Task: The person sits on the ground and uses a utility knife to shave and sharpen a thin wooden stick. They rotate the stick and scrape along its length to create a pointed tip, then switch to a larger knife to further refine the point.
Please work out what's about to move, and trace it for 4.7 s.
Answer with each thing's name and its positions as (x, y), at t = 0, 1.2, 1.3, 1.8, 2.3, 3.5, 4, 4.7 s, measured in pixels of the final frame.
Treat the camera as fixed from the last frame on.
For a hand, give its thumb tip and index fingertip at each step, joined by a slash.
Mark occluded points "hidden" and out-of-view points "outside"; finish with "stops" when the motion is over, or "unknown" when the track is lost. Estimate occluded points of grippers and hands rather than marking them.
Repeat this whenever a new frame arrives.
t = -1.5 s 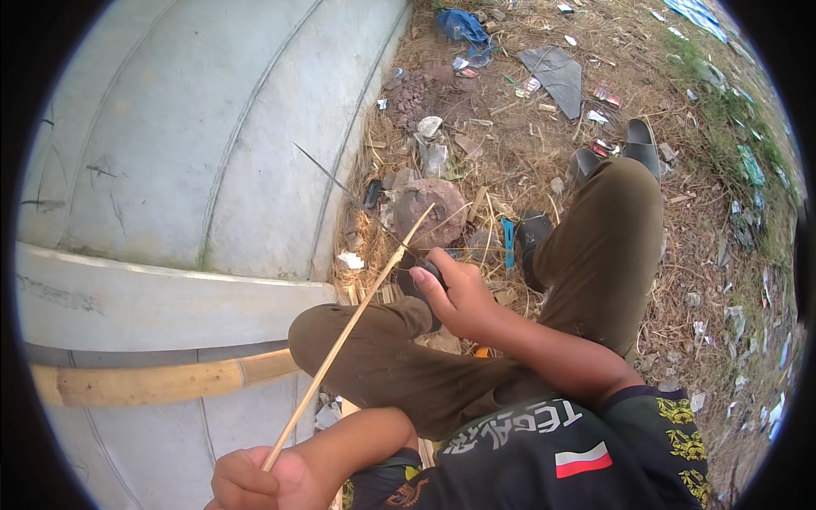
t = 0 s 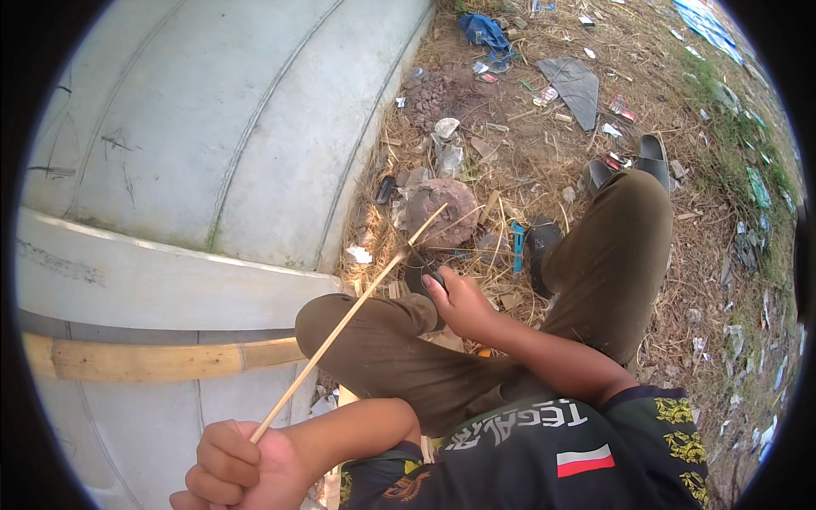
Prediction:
large black-bladed knife: (399, 245) (431, 251) (427, 245) (434, 235) (417, 244) (435, 252) (449, 221) (410, 236)
left hand: outside/(187, 491) (180, 509)/(202, 499) outside/(175, 497) outside/(214, 500) outside outside/(201, 499) outside/(213, 493) outside/(224, 490)
right hand: (427, 281)/(440, 285) (440, 260)/(452, 273) (438, 260)/(450, 273) (442, 259)/(450, 267) (432, 265)/(445, 274) (455, 260)/(467, 267) (460, 252)/(469, 271) (429, 261)/(444, 274)

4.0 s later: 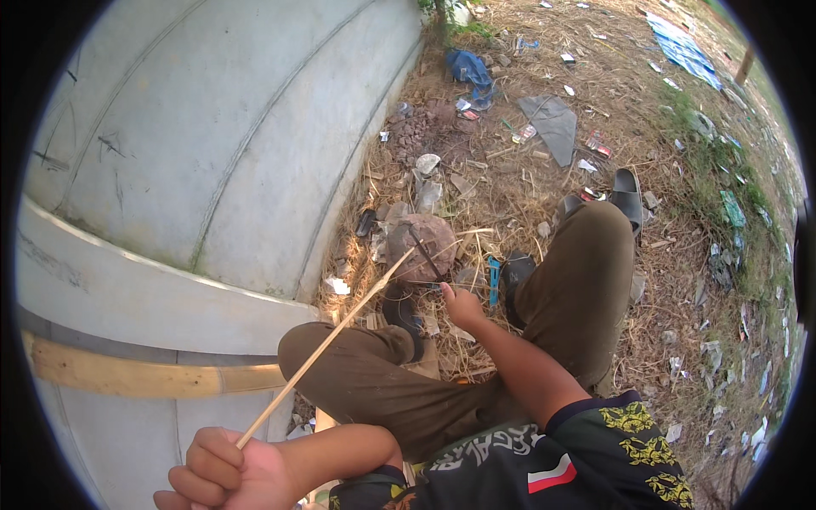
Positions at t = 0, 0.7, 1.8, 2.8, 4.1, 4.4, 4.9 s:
thin bamboo stick: (316, 354) (310, 361) (311, 359) (280, 390) (282, 404) (298, 396) (339, 344)
large black-bladed knife: (427, 255) (390, 269) (413, 287) (366, 263) (395, 253) (447, 218) (449, 195)
left hand: outside/(204, 509) outside/(214, 507) outside outside/(198, 495) outside/(209, 498) outside (186, 475)/(253, 449)
right hand: (438, 285)/(446, 304) (408, 293)/(422, 306) (428, 291)/(436, 311) (387, 295)/(400, 312) (405, 295)/(409, 313) (425, 303)/(421, 321) (465, 252)/(467, 283)

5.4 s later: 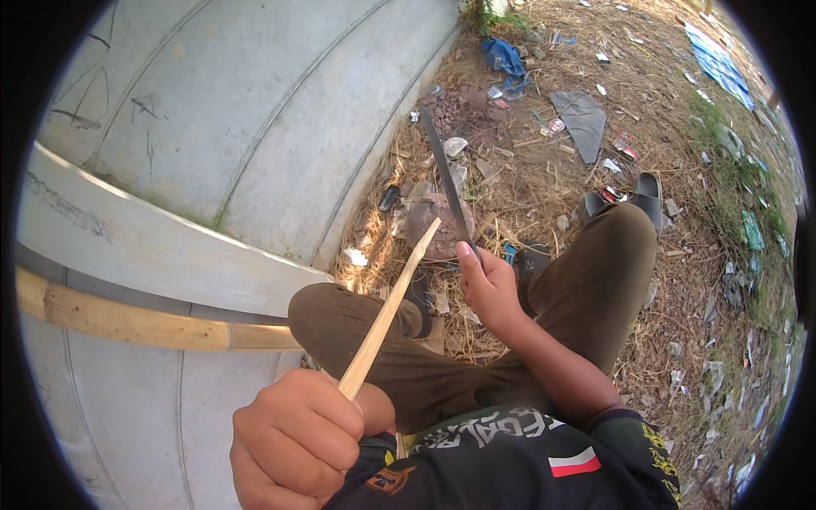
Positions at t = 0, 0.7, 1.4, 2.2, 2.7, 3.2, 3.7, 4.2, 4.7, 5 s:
thin bamboo stick: (380, 328) (347, 331) (369, 259) (338, 325) (356, 329) (348, 320) (358, 324) (351, 323) (359, 328) (357, 322)
large black-bladed knife: (450, 191) (480, 209) (494, 174) (468, 188) (415, 248) (428, 226) (434, 211) (448, 199) (456, 205) (415, 243)
left hand: outside/(310, 499) outside/(262, 474) (213, 353)/(293, 309) outside/(248, 495) outside/(273, 494) outside/(265, 475) outside/(285, 493) outside/(274, 492) outside/(269, 496) outside
right hand: (464, 247)/(465, 279) (447, 272)/(451, 291) (492, 233)/(485, 263) (476, 243)/(473, 279) (434, 274)/(444, 298) (445, 260)/(449, 289) (451, 259)/(451, 291) (461, 265)/(461, 294) (450, 280)/(451, 306) (433, 277)/(446, 302)

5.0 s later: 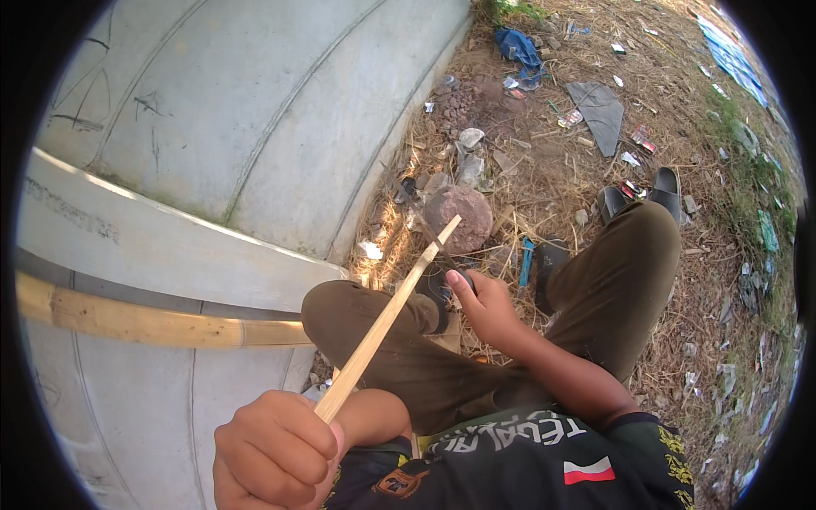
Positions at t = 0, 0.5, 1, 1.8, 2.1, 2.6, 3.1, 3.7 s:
thin bamboo stick: (377, 331) (378, 322) (368, 316) (374, 292) (353, 286) (399, 317) (409, 326) (383, 318)
large black-bladed knife: (435, 238) (470, 200) (445, 223) (446, 226) (453, 227) (460, 222) (428, 255) (417, 266)
left hand: outside outside/(293, 508) outside/(269, 509) (237, 501)/(270, 453) outside/(222, 437) outside outside outside/(275, 486)
right hand: (453, 275)/(466, 299) (464, 276)/(469, 298) (453, 283)/(460, 306) (476, 260)/(483, 278) (476, 245)/(481, 271) (469, 258)/(473, 284) (445, 285)/(454, 303) (435, 295)/(443, 310)

